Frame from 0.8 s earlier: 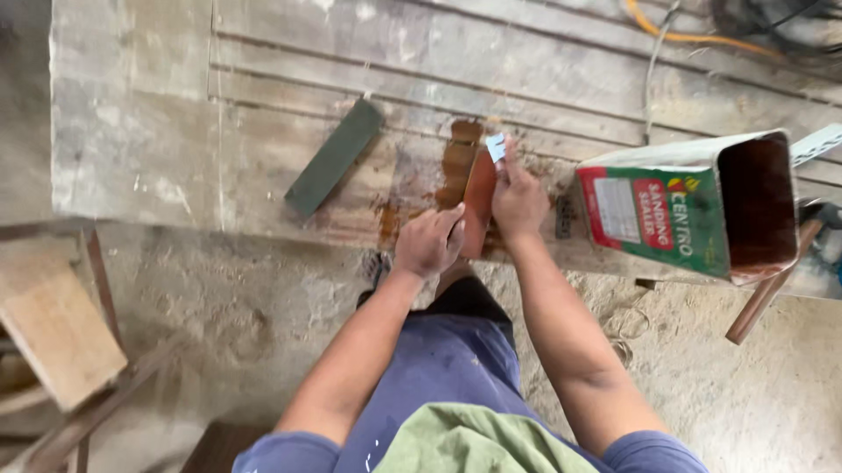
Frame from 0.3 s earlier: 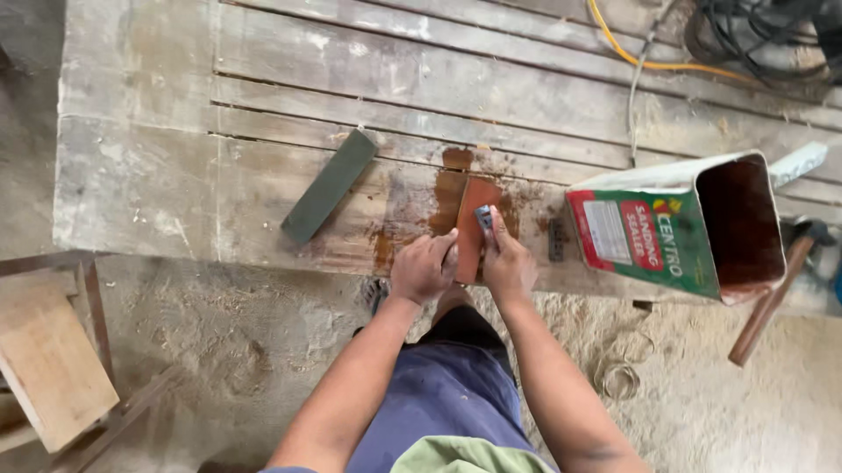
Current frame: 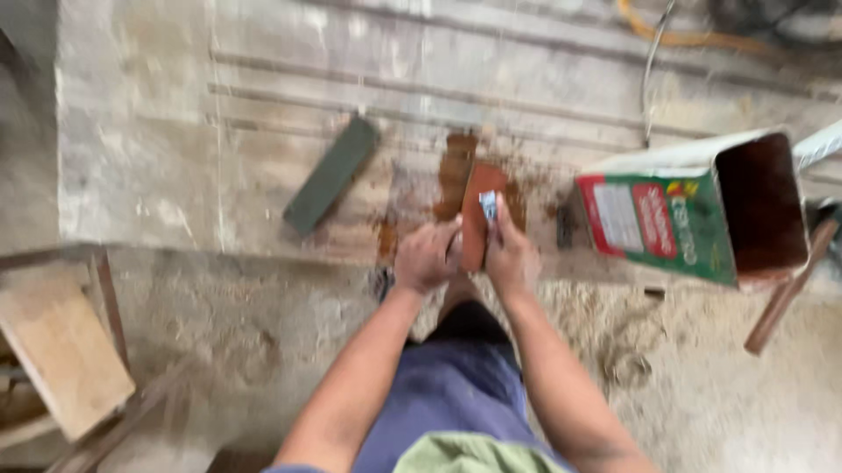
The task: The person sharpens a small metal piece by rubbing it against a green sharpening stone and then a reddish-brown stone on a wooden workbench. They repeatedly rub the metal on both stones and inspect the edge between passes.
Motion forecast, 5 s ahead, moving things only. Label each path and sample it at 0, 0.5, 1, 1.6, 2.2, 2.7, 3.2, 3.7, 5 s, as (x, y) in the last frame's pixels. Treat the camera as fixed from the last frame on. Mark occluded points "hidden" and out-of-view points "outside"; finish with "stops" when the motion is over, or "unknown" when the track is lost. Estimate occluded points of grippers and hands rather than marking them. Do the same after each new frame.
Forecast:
small shiny metal blade: (488, 206) (492, 157) (493, 205) (491, 185) (491, 167) (490, 192) (494, 176) (492, 181) (492, 184)

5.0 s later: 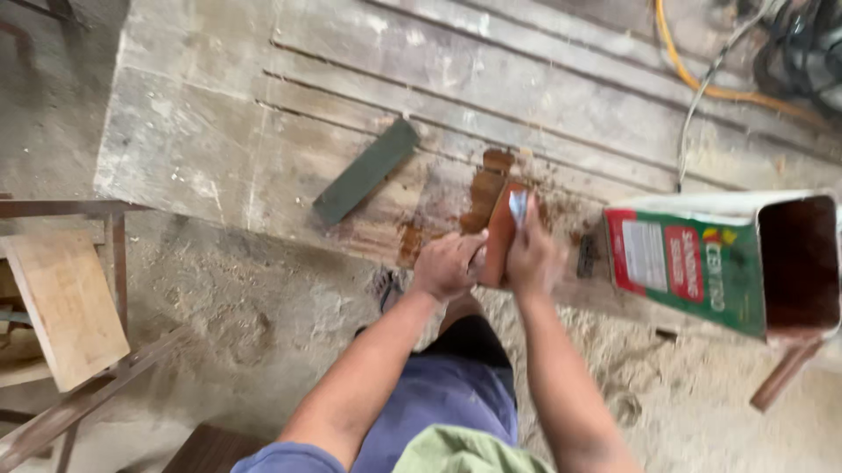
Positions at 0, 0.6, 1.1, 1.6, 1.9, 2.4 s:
small shiny metal blade: (518, 206) (517, 227) (529, 178) (516, 223) (516, 229) (523, 181)

